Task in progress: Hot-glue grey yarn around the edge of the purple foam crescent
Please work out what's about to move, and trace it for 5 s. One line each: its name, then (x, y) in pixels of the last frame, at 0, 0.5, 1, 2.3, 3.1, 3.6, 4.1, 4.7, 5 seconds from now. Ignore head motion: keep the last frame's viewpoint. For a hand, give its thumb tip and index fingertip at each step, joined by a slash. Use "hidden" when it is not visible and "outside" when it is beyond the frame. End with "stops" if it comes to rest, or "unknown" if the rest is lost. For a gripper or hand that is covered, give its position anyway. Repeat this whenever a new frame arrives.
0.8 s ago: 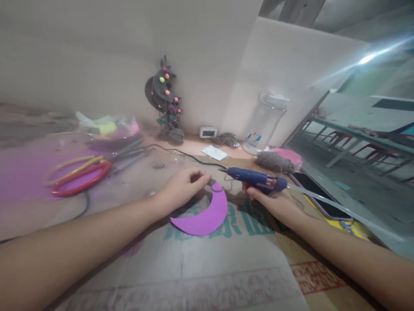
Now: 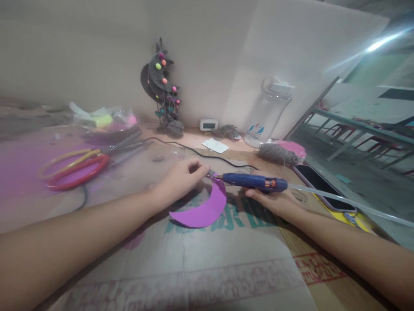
blue hot glue gun: (255, 182) (253, 183) (253, 183) (253, 181) (254, 179) (269, 155) (235, 129) (230, 134) (230, 135)
right hand: (241, 190)/(246, 190) (241, 190)/(247, 192) (241, 190)/(248, 192) (241, 186)/(248, 188) (242, 184)/(245, 187) (260, 160)/(255, 177) (232, 136)/(235, 136) (241, 146)/(242, 140) (223, 188)/(219, 161)

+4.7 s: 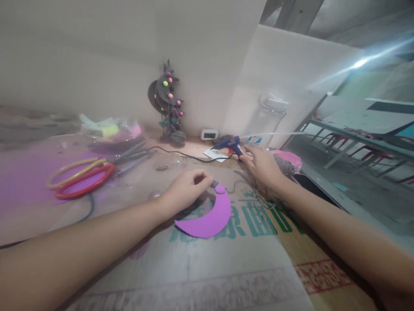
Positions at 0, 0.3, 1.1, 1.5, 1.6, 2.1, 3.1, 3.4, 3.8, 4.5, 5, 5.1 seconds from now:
purple foam crescent: (213, 220) (212, 222) (214, 224) (213, 231) (214, 232) (214, 232) (216, 239) (216, 240) (216, 242) (220, 225) stops
grey yarn strand: (238, 183) (235, 186) (227, 192) (224, 192) (225, 190) (226, 191) (225, 192) (225, 193) (225, 193) (230, 187) (232, 184) (232, 184)
left hand: (214, 178)/(208, 188) (215, 177)/(209, 189) (216, 180)/(210, 191) (219, 186)/(212, 197) (220, 186)/(212, 198) (219, 185)/(213, 197) (221, 190)/(212, 201) (222, 190)/(213, 201) (223, 191)/(215, 201) (219, 182)/(214, 191) (215, 183)/(219, 178) (216, 184)/(219, 181)
right hand: (240, 156)/(241, 150) (225, 197)/(220, 171) (231, 191)/(229, 195) (227, 191)/(226, 194) (229, 188)/(227, 192) (230, 189)/(228, 193) (229, 189)/(227, 194) (228, 190)/(226, 194) (229, 190)/(226, 195) (234, 184)/(232, 192) (227, 190)/(236, 203) (227, 190)/(236, 203)

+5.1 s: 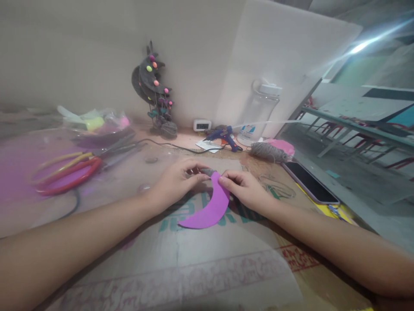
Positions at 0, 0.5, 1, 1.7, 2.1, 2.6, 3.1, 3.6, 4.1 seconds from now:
purple foam crescent: (212, 212) (212, 213) (212, 211) (206, 220) (213, 222) (202, 220) (203, 225) stops
grey yarn strand: (223, 174) (222, 174) (224, 173) (212, 180) (214, 181) (213, 182) (213, 186) stops
small metal thread snips: hidden hidden hidden hidden hidden (232, 170) (226, 177) (222, 180) (222, 182)
left hand: (207, 174)/(210, 171) (207, 173)/(207, 173) (204, 166)/(203, 175) (210, 178)/(205, 188) (210, 176)/(210, 186) (209, 176)/(206, 188) (210, 179)/(208, 189) stops
right hand: (218, 179)/(227, 192) (217, 179)/(227, 193) (217, 178)/(226, 191) (220, 160)/(217, 158) (201, 166)/(201, 167) (230, 175)/(224, 164) (230, 180)/(220, 173) (228, 184)/(216, 177) (228, 183)/(216, 179)

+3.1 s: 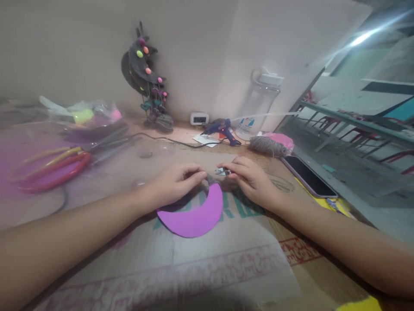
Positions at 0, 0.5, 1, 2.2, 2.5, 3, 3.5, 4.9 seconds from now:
small metal thread snips: (224, 172) (220, 175) (220, 177) (219, 180) stops
right hand: (229, 175)/(218, 168) (227, 178)/(214, 172) (226, 178)/(214, 174) stops

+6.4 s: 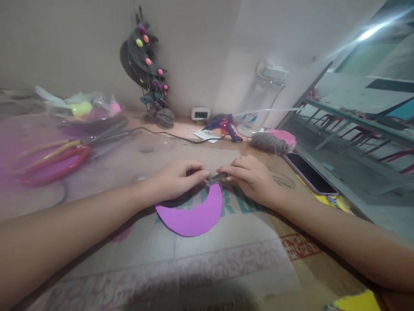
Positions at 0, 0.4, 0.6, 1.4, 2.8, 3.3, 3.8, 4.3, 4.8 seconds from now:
left hand: (209, 173)/(203, 185) (209, 173)/(204, 185) (209, 173)/(204, 185) (210, 174)/(203, 186) (210, 175)/(203, 187) (211, 174)/(204, 186) (211, 173)/(204, 186) (209, 174)/(215, 172) (208, 170)/(205, 177)
right hand: (228, 176)/(218, 171) (227, 177)/(218, 171) (227, 178)/(217, 171) (227, 177)/(218, 172) (227, 178)/(217, 172) (227, 178)/(218, 171) (228, 177)/(218, 170) (228, 174)/(220, 163) (225, 174)/(218, 162)

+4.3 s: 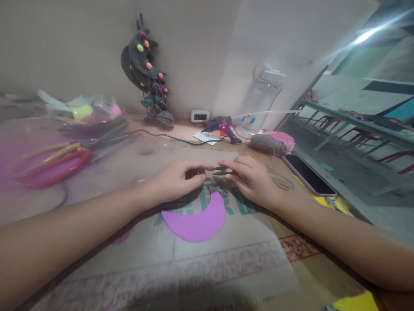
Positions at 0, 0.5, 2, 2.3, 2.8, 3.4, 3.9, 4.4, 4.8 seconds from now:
purple foam crescent: (202, 225) (203, 226) (208, 214) (208, 212) (208, 215) (209, 220) (202, 222) stops
grey yarn strand: (212, 187) (213, 187) (224, 168) (226, 166) (226, 166) (226, 167) stops
small metal thread snips: (222, 170) (219, 171) (233, 181) (233, 181) (233, 182) (232, 184) (219, 180) stops
left hand: (208, 176)/(214, 173) (208, 172)/(205, 179) (206, 165)/(200, 173) (208, 166)/(204, 175) (207, 168)/(204, 178) (208, 170)/(203, 182) (207, 173)/(202, 184) stops
right hand: (227, 175)/(219, 164) (224, 176)/(217, 164) (222, 184)/(220, 184) (223, 181)/(224, 187) (223, 185)/(223, 190) (222, 186)/(222, 191) (228, 176)/(220, 174) (224, 183)/(218, 175) (221, 184)/(217, 175)

